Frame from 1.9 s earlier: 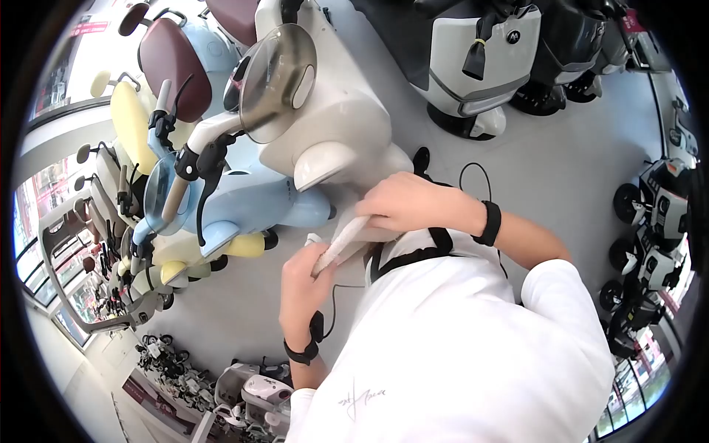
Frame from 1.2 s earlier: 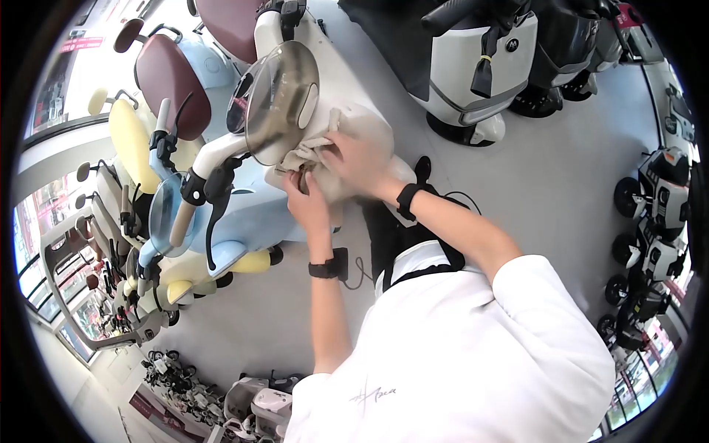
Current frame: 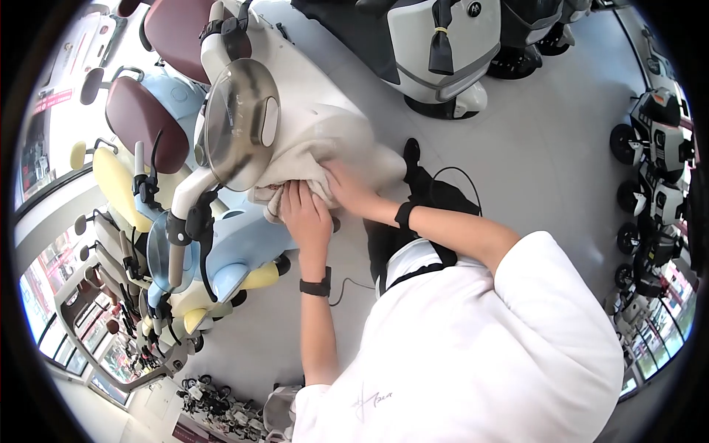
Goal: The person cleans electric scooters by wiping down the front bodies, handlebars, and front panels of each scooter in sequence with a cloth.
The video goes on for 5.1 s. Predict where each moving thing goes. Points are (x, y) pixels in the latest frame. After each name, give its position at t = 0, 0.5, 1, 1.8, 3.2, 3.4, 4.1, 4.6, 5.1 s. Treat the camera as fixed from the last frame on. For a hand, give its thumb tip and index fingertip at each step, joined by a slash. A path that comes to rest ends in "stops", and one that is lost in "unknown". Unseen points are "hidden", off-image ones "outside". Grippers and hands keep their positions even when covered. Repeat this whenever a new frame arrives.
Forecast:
beige cleaning cloth: (301, 166) (315, 141) (325, 154) (356, 156) (332, 202) (341, 195) (341, 196) (400, 198) (372, 178)
left hand: (315, 195)/(304, 178) (332, 172)/(320, 146) (368, 178)/(362, 162) (374, 187)/(360, 171) (346, 204)/(340, 199) (349, 205)/(341, 199) (349, 205)/(338, 201) (408, 215)/(398, 210) (376, 190)/(369, 187)
right hand: (327, 175)/(322, 166) (340, 155)/(341, 134) (345, 173)/(365, 156) (363, 159)/(367, 148) (351, 196)/(350, 184) (354, 184)/(353, 171) (362, 172)/(364, 165) (409, 173)/(409, 170) (378, 162)/(377, 156)

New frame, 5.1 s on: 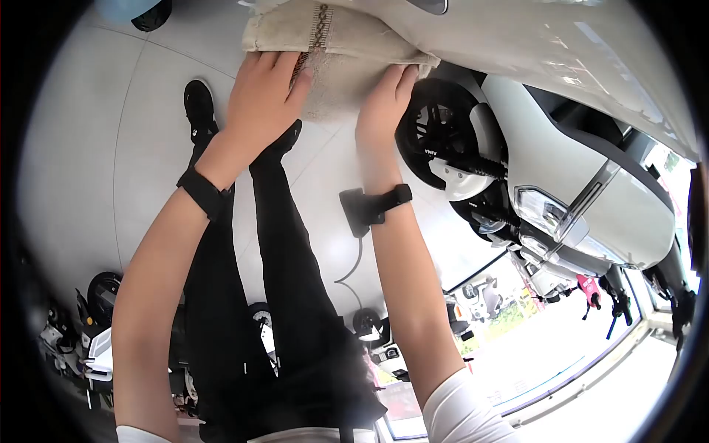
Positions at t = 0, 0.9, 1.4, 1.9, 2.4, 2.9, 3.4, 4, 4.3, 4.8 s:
beige cleaning cloth: (338, 50) (352, 29) (326, 45) (352, 30) (348, 40) (327, 46) (325, 46) (304, 15) outside (327, 12)
left hand: (306, 69)/(306, 46) (356, 88)/(376, 59) (281, 65)/(286, 49) (287, 18)/outside (332, 3)/outside (314, 6)/outside (309, 75)/(312, 51) (281, 32)/(285, 20) (302, 0)/outside (338, 33)/(336, 4)
right hand: (396, 63)/(399, 55) (385, 52)/(397, 41) (309, 55)/(362, 25) (308, 50)/(350, 27) (382, 10)/(398, 2) outside (374, 69)/(391, 58) (320, 48)/(374, 22) (312, 48)/(365, 21) (349, 33)/(386, 25)

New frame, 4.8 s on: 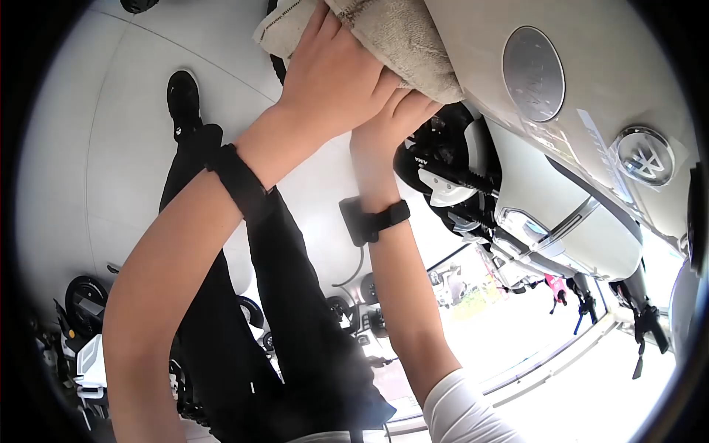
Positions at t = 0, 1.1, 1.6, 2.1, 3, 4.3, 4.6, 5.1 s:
beige cleaning cloth: (382, 35) (416, 136) outside hidden hidden hidden hidden hidden
left hand: (396, 67)/(396, 31) (388, 145)/(403, 139) outside unknown
right hand: (405, 68)/(436, 61) (413, 152)/(393, 146) unknown

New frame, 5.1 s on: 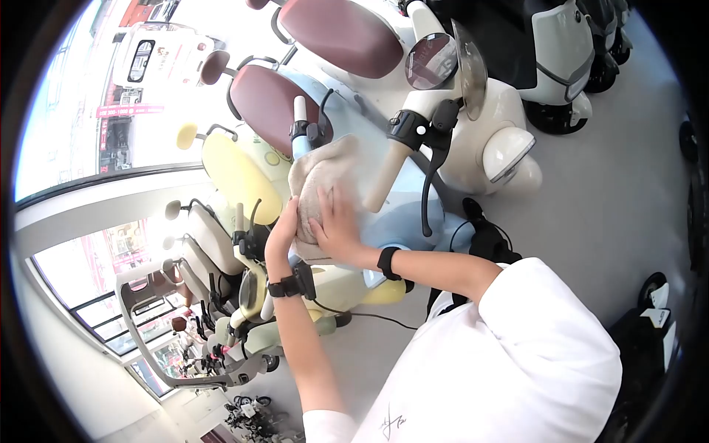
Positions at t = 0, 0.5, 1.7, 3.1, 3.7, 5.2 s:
beige cleaning cloth: (321, 188) (315, 193) (322, 203) (361, 266) (358, 274) (378, 233)
left hand: (296, 195)/(307, 197) (294, 197)/(307, 195) (304, 196)/(310, 193) (367, 278)/(362, 272) (367, 274)/(374, 269) (404, 247)/(391, 229)
right hand: (311, 220)/(320, 187) (309, 220)/(309, 190) (315, 215)/(335, 179) (371, 275)/(359, 264) (366, 286)/(356, 278) (401, 237)/(401, 222)

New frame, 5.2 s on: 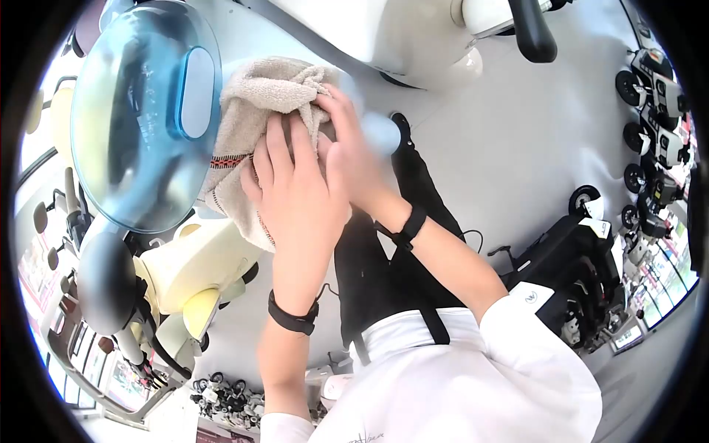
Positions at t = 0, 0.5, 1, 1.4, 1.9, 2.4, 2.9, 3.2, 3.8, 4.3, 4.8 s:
beige cleaning cloth: (266, 133) (306, 129) (361, 101) (330, 172) (289, 205) (283, 211) (291, 203) (328, 185) (349, 188) (371, 151) (354, 162)
left hand: (330, 151)/(296, 116) (385, 140)/(360, 114) (394, 124)/(374, 98) (339, 195)/(327, 185) (299, 212)/(285, 208) (302, 209)/(275, 205) (301, 196)/(293, 191) (341, 189)/(330, 185) (360, 207)/(341, 202) (371, 172)/(352, 164) (346, 170)/(327, 176)
right hand: (318, 133)/(314, 100) (345, 149)/(356, 122) (367, 113)/(367, 95) (357, 184)/(352, 167) (339, 205)/(320, 194) (344, 203)/(322, 197) (337, 206)/(317, 203) (364, 173)/(343, 167) (392, 199)/(376, 190) (386, 144)/(380, 128) (367, 164)/(356, 150)

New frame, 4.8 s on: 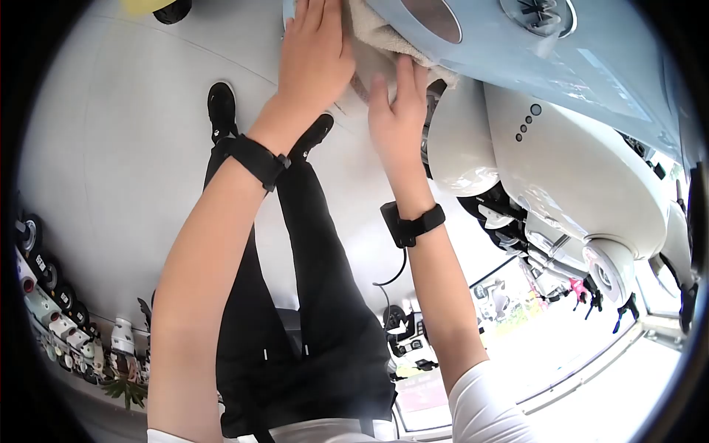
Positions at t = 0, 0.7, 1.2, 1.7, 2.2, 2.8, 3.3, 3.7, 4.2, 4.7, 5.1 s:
beige cleaning cloth: (377, 47) (354, 6) (379, 62) (392, 80) (420, 88) (420, 87) (381, 83) (404, 77) (340, 32) (330, 31) (306, 40)
left hand: (352, 29)/outside (372, 17)/outside (358, 87)/(349, 33) (393, 85)/(430, 70) (374, 87)/(408, 81) (397, 96)/(417, 91) (401, 95)/(420, 97) (337, 75)/(378, 60) (294, 63)/(315, 36) (322, 59)/(326, 38) (317, 48)/(316, 28)
right hand: (373, 77)/(398, 51) (378, 50)/(399, 27) (399, 78)/(408, 75) (430, 71)/(430, 62) (411, 80)/(421, 74) (403, 70)/(398, 63) (395, 74)/(390, 65) (367, 98)/(398, 78) (326, 95)/(328, 59) (349, 87)/(337, 59) (329, 92)/(320, 72)

